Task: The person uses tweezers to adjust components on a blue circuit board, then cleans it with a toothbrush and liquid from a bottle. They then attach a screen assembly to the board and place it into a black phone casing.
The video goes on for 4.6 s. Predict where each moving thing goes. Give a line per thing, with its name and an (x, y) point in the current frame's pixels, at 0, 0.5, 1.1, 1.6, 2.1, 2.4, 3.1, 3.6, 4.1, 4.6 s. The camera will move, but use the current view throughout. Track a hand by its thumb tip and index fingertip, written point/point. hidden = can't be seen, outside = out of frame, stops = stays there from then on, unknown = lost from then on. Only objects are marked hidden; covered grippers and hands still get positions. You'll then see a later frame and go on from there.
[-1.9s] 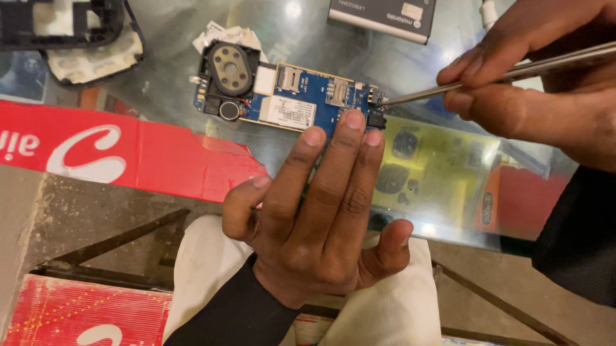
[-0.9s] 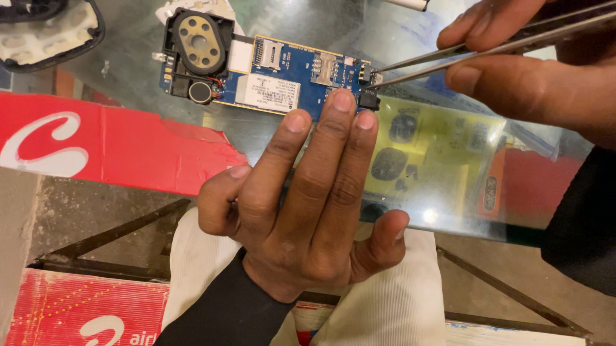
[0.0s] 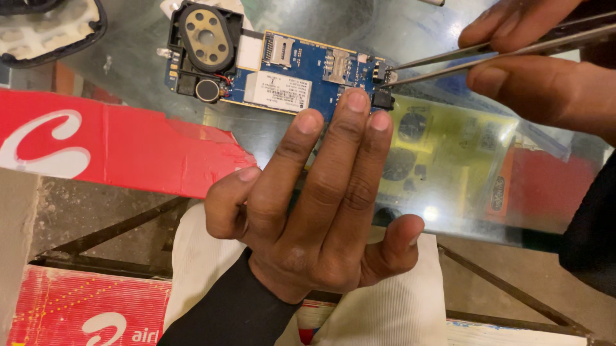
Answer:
metal tweezers: (520, 50) (524, 50) (521, 56) (522, 59) (523, 62) (529, 51) (529, 48) (531, 55) (536, 65) (540, 67)
left hand: (412, 214)/(374, 111) (415, 216)/(378, 116) (413, 218)/(381, 119) (421, 217)/(384, 118) (419, 219)/(385, 119) (416, 214)/(381, 120) (419, 215)/(382, 117) (409, 216)/(375, 124) (366, 261)/(336, 205) (290, 186)/(260, 187)
right hand: (483, 77)/(505, 54) (477, 81)/(500, 54) (498, 81)/(519, 51) (494, 81)/(517, 47) (494, 80)/(519, 45) (494, 80)/(523, 42) (502, 77)/(533, 30) (493, 76)/(524, 47) (492, 92)/(526, 56) (483, 94)/(517, 65)

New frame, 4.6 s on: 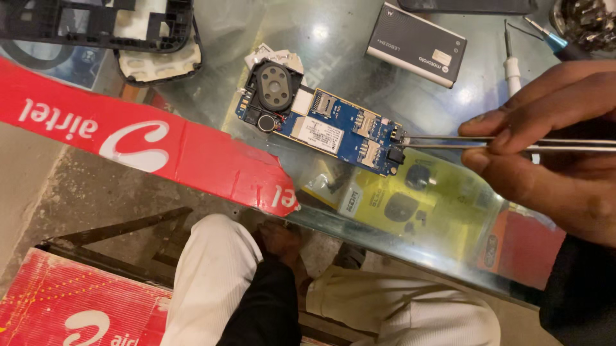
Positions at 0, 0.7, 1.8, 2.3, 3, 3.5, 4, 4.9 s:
metal tweezers: (529, 145) (520, 157) (485, 40) stops
worn white toothbrush: hidden hidden (422, 196) (438, 112) (454, 120) (471, 129) (473, 140) (504, 150)
left hand: (292, 215)/(262, 212) (300, 245)/(292, 238) (343, 209)/(374, 167) (358, 133)/(357, 100) (356, 198)/(366, 127) (347, 187)/(355, 122) (348, 178)/(352, 116) (337, 175)/(345, 109)
right hand: (482, 159)/(510, 140) (486, 176)/(518, 148) (486, 151)/(491, 81) (490, 112)/(471, 67) (478, 124)/(496, 112) (464, 118)/(447, 102) (466, 124)/(460, 102) outside

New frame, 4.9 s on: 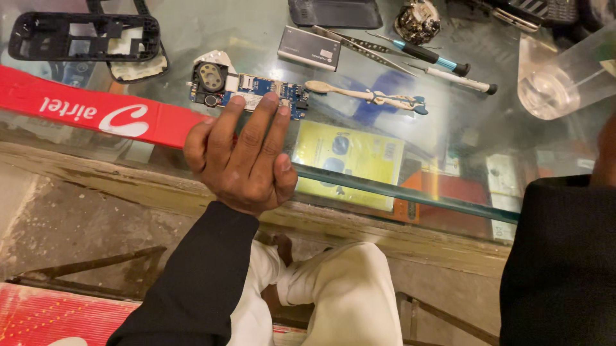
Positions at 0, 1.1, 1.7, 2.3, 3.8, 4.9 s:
clear bottle with yellow label: (570, 79) (414, 63) (410, 66) (405, 62) (416, 60) (445, 45)
white spray pump cap with tube: hidden (347, 71) (358, 70) (344, 67) (192, 14) outside
left hand: (281, 151)/(281, 104) (344, 99)/(331, 62) (375, 105)/(361, 46) (390, 81)/(356, 38) outside/(186, 11) outside
right hand: (551, 94)/(569, 90) (426, 88)/(438, 34) (427, 89)/(454, 35) (421, 91)/(453, 36) (425, 92)/(461, 29) (407, 88)/(444, 21)

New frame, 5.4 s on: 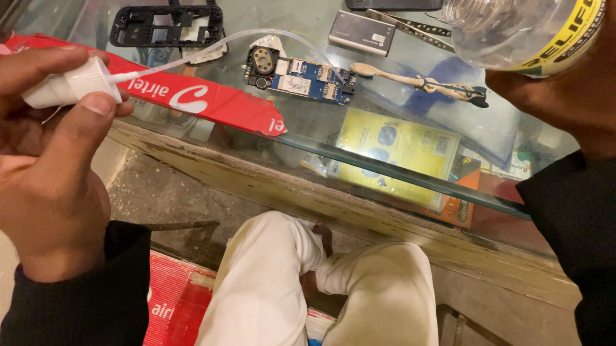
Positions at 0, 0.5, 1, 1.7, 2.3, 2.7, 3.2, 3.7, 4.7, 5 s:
clear bottle with yellow label: hidden hidden hidden hidden hidden hidden (462, 53) (503, 30) (482, 37) (476, 54)
white spray pump cap with tube: (87, 85) (85, 90) (89, 113) (106, 140) (103, 172) (111, 172) (111, 178) (146, 173) (204, 97) (312, 61)
left hand: (102, 107)/(78, 74) (109, 127)/(77, 88) (118, 157)/(80, 117) (124, 180)/(101, 147) (137, 199)/(117, 174) (145, 207)/(148, 209) (146, 208)/(116, 191) (175, 191)/(168, 175) (234, 128)/(131, 97) (323, 85)/(251, 62)

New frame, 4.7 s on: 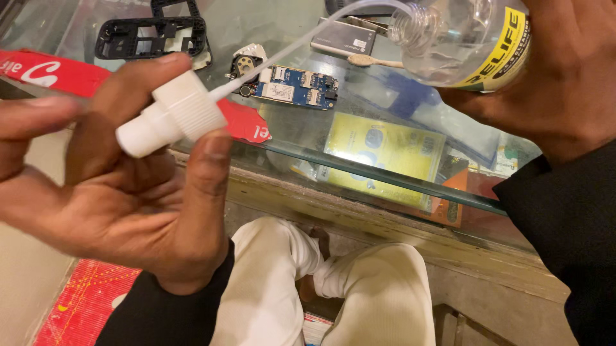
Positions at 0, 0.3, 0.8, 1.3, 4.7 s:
clear bottle with yellow label: (462, 40) (458, 57) (459, 58) (457, 62) hidden
white spray pump cap with tube: (185, 108) (292, 69) (341, 66) (340, 56) (101, 175)
left hand: (216, 137)/(111, 111) (304, 92)/(232, 72) (350, 97)/(288, 68) (351, 87)/(291, 60) (125, 193)/(34, 164)
right hand: (452, 84)/(491, 25) (455, 87)/(498, 21) (459, 95)/(496, 28) (447, 98)/(489, 23) unknown

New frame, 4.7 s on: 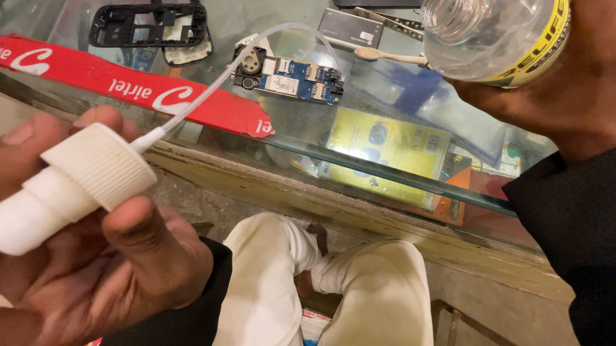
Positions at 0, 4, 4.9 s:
white spray pump cap with tube: (96, 169) (34, 202) (245, 114)
left hand: (122, 188)/(25, 157) (20, 227)/(65, 176) (261, 137)/(169, 127)

